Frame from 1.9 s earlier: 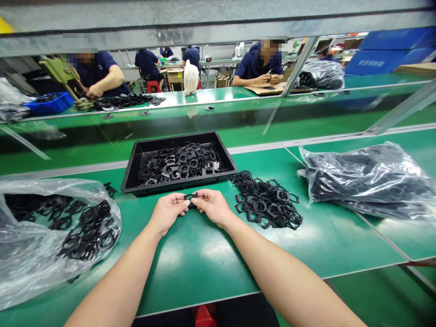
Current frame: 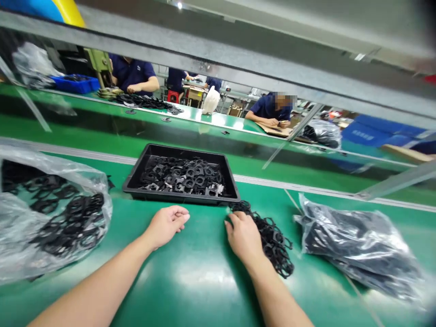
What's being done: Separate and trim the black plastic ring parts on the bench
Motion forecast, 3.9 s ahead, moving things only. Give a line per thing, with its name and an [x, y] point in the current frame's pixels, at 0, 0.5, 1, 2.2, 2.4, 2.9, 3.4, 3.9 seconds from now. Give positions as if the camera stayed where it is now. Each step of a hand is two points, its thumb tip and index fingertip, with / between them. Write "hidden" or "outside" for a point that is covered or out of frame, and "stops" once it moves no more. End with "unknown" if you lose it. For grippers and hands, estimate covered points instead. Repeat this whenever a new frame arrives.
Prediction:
thin black plastic ring part: hidden hidden [232, 220] [219, 221] [192, 214] [189, 219] [189, 215] [190, 215]
black plastic ring part: hidden hidden hidden [108, 197] [167, 211] [185, 217] [186, 214] [188, 215]
left hand: [192, 216]/[190, 214] [193, 216]/[190, 214] [158, 220]/[159, 221] [114, 201]/[106, 195] [169, 209]/[166, 200] [187, 211]/[190, 210] [194, 223]/[194, 210] [194, 221]/[193, 209]
right hand: [231, 219]/[229, 216] [240, 226]/[235, 222] [237, 215]/[236, 211] [219, 219]/[215, 214] [194, 213]/[191, 211] [189, 217]/[192, 211] [194, 215]/[198, 211] [197, 214]/[196, 210]

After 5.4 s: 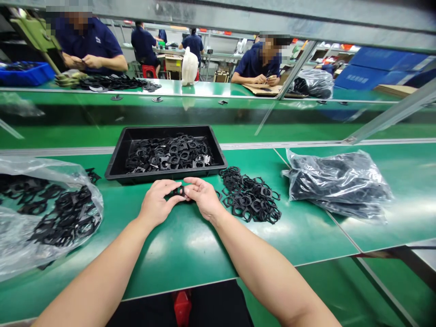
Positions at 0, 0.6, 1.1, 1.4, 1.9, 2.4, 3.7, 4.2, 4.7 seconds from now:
left hand: [183, 196]/[182, 185] [181, 191]/[178, 180] [179, 188]/[180, 189] [178, 189]/[180, 189] [175, 185]/[177, 185] [174, 186]/[173, 181] [178, 187]/[183, 188] stops

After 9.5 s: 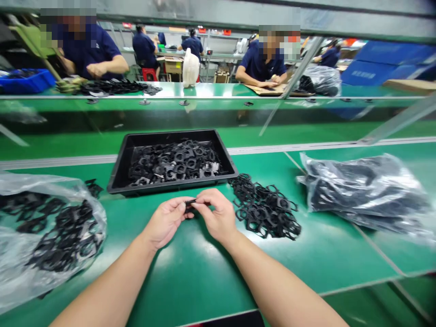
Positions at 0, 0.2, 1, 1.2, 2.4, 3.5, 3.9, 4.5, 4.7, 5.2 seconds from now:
right hand: [198, 203]/[199, 205] [198, 200]/[200, 200] [198, 200]/[197, 194] [197, 201]/[196, 193] [196, 198]/[198, 202] [197, 204]/[194, 204] [198, 203]/[194, 206] [198, 204]/[195, 206] [198, 204]/[195, 207] [199, 200]/[197, 201]

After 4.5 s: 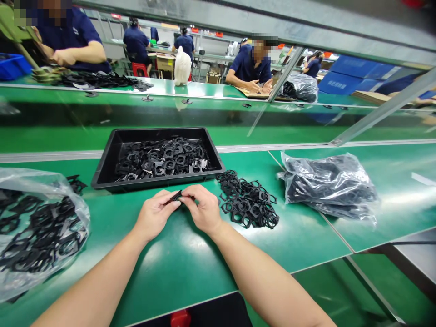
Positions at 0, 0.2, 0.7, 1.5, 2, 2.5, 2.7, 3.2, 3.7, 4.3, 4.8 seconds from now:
left hand: [179, 202]/[183, 193] [179, 203]/[183, 193] [179, 200]/[182, 194] [178, 203]/[180, 194] [180, 203]/[184, 196] [170, 189]/[176, 193] [175, 194]/[174, 192] [176, 195]/[176, 192] [178, 201]/[175, 203] [169, 192]/[171, 197] [171, 196]/[173, 197]
right hand: [183, 197]/[180, 199] [183, 197]/[180, 200] [184, 194]/[183, 195] [183, 197]/[179, 198] [184, 196]/[184, 196] [185, 195]/[182, 197] [183, 198]/[180, 197] [181, 194]/[182, 193] [180, 201]/[183, 201] [166, 150]/[173, 148] [215, 203]/[213, 204]

